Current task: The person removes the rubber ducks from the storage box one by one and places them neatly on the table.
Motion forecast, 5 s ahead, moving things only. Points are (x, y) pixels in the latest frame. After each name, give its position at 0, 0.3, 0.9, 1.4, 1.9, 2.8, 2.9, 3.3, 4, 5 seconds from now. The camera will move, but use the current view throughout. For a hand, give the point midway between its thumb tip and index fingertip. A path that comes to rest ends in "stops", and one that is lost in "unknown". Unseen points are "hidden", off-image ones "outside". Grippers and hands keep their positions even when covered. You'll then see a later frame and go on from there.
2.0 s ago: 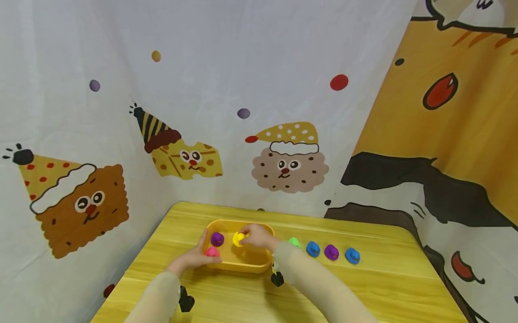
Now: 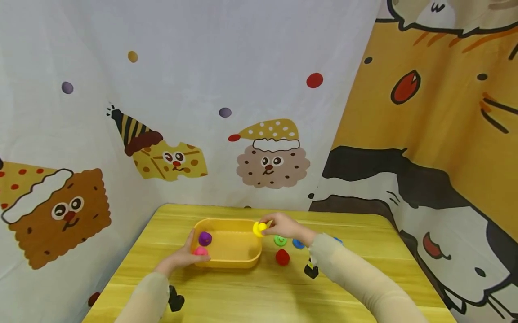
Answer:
yellow rubber duck: (260, 229) (264, 228) (275, 229) (286, 233) (295, 240) (300, 254) stops
right hand: (261, 229) (266, 229) (277, 231) (287, 236) (296, 240) (303, 256) (303, 258) (304, 259) (303, 261) (274, 240)

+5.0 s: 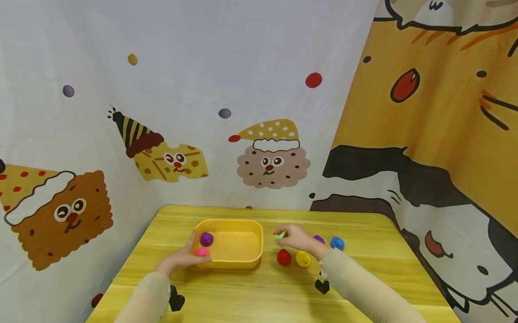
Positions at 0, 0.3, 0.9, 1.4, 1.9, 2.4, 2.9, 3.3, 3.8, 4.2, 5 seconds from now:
pink rubber duck: (203, 253) (203, 253) (203, 253) (203, 253) (203, 253) (204, 253) (208, 252) (213, 253) (215, 249) (221, 243) (233, 241)
right hand: (275, 240) (253, 237) (222, 241) (208, 250) (204, 255) (204, 257) (208, 256) (214, 256) (217, 252) (223, 246) (236, 244)

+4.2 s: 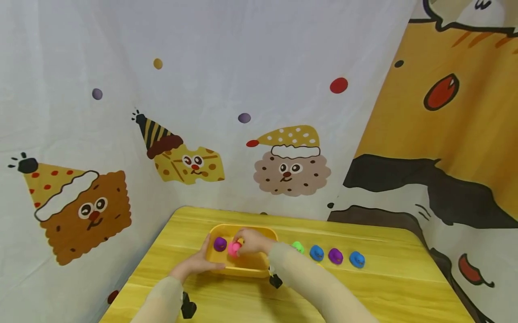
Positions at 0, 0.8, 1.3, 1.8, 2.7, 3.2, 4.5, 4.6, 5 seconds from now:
pink rubber duck: (235, 249) (247, 247) (258, 245) (269, 243) (295, 247) (312, 249) (340, 272) stops
right hand: (237, 252) (250, 251) (258, 248) (268, 244) (294, 248) (312, 250) (340, 275) stops

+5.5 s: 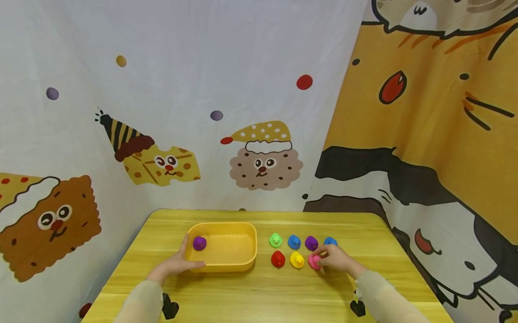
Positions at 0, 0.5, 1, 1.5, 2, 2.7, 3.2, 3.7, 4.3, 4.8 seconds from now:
right hand: (316, 262) (309, 248) (275, 235) (236, 231) (211, 236) (197, 243) (200, 247) (201, 251) (201, 253) (202, 255)

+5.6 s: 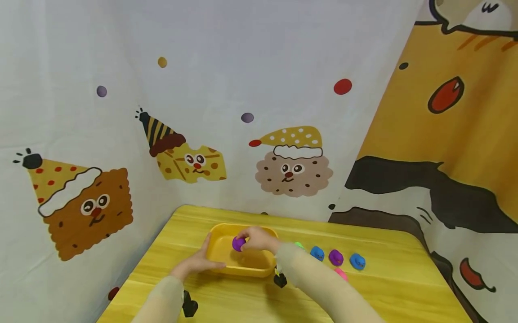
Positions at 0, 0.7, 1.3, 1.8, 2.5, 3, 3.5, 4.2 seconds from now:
purple rubber duck: (239, 243) (252, 240) (272, 237) (294, 235) (319, 241) (338, 250) (355, 263) (361, 277)
right hand: (240, 247) (253, 243) (273, 240) (294, 238) (321, 244) (340, 251) (357, 265) (364, 278)

